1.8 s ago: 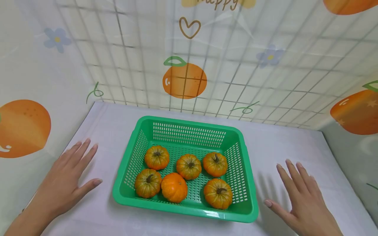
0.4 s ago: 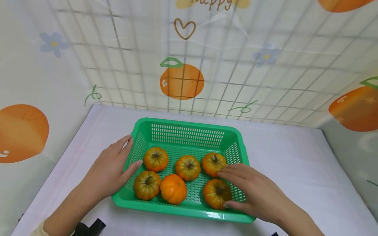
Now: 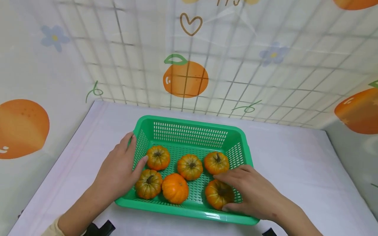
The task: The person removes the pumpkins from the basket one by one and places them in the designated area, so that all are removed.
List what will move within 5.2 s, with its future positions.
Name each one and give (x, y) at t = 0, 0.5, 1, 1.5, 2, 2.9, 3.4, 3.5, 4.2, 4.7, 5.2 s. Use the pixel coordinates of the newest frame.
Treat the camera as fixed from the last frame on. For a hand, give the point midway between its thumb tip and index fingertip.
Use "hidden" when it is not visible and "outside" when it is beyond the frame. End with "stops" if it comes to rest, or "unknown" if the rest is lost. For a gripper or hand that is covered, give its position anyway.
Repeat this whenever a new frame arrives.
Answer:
small orange-green pumpkin: (219, 194) (219, 194) (218, 193) (219, 192) (217, 187) (216, 182) (217, 180) (218, 179) (219, 174) (219, 172) (222, 169)
left hand: (154, 146) (153, 143) (152, 142) (146, 142) (146, 141) (146, 142) (146, 146) (146, 147) stops
right hand: (228, 190) (227, 189) (227, 188) (227, 189) (225, 182) (227, 177) (227, 174) (228, 173) (229, 168) (230, 167) (235, 165)

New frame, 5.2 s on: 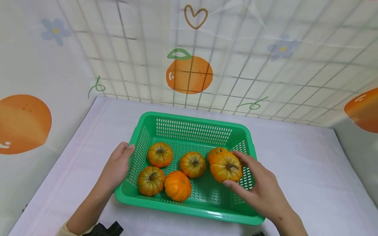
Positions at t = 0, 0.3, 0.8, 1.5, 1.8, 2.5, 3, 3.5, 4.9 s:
small orange-green pumpkin: (226, 168) (229, 167) (238, 166) (255, 162) (262, 161) (273, 156) (268, 159) (265, 163) (266, 162)
right hand: (239, 164) (241, 164) (251, 164) (268, 159) (275, 156) (285, 153) (280, 156) (277, 159) (281, 157)

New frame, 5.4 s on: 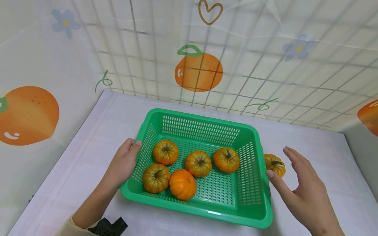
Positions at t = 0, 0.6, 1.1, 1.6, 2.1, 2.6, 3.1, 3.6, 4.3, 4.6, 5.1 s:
small orange-green pumpkin: (226, 160) (226, 160) (226, 160) (226, 160) (225, 160) (224, 161) (223, 165) (223, 168) (222, 168) (222, 168) (223, 165)
right hand: (283, 157) (250, 167) (235, 162) (236, 160) (236, 157) (233, 161) (235, 163) (235, 167) (234, 167) (234, 166) (233, 162)

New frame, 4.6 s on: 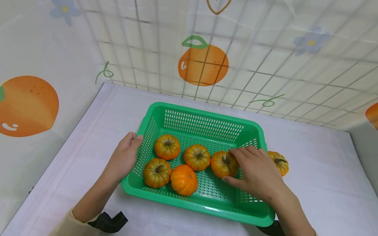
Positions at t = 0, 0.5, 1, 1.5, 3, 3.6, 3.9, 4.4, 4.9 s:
small orange-green pumpkin: (224, 165) (225, 162) (226, 157) (229, 153) (253, 142) (276, 141) (283, 142) (280, 150) (277, 147)
right hand: (236, 164) (235, 159) (236, 155) (240, 151) (265, 141) (288, 140) (294, 141) (290, 148) (287, 146)

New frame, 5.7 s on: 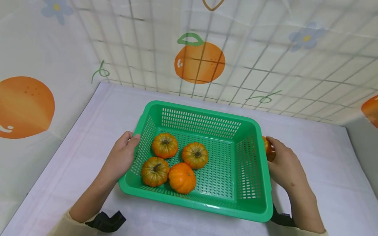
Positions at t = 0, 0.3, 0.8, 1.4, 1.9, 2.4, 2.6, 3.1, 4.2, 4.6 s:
right hand: (268, 145) (266, 147) (269, 148) (279, 140) (246, 157) (227, 174) (225, 174) (220, 177) (214, 160) (212, 158)

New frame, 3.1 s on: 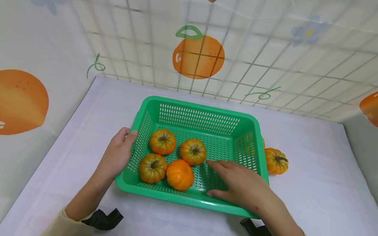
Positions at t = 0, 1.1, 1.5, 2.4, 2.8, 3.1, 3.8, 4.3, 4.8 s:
small orange-green pumpkin: (193, 152) (193, 152) (191, 151) (196, 156) (199, 159) (201, 161) stops
right hand: (218, 174) (212, 157) (210, 155) (210, 155) (210, 157) (211, 159) (212, 160) (213, 158) (213, 157)

